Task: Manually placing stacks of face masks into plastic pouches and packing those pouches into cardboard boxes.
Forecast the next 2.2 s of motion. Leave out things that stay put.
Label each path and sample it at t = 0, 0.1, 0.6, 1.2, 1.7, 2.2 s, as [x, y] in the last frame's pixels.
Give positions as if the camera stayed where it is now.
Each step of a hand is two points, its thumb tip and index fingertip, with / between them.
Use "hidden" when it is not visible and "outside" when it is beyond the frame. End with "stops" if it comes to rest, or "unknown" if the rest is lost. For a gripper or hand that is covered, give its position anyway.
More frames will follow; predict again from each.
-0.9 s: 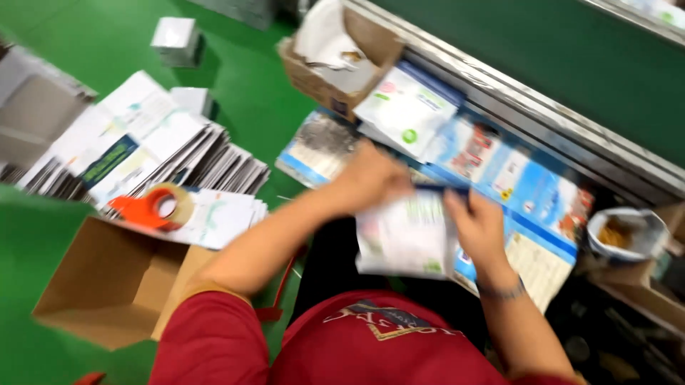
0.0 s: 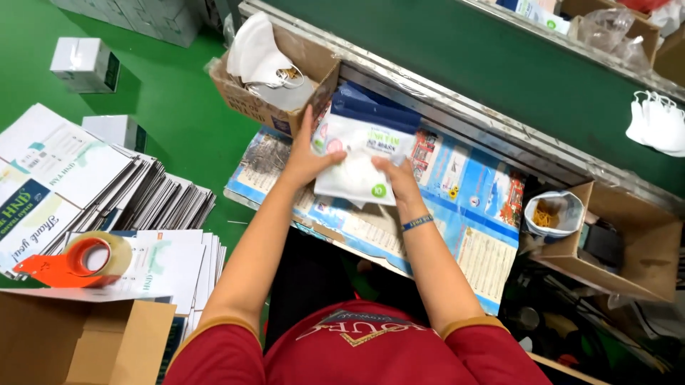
stack of white and navy mask pouches: [366, 144] [369, 148] [373, 165] [325, 215] [190, 308] [126, 306]
left hand: [343, 152]/[312, 104] [342, 162]/[316, 99] [350, 208]/[325, 142] [315, 229]/[315, 200] [138, 337]/[164, 286] [109, 313]/[113, 283]
right hand: [374, 161]/[383, 142] [383, 170]/[389, 149] [373, 202]/[383, 166] [341, 251]/[355, 185] [325, 334]/[290, 295] [362, 294]/[342, 274]

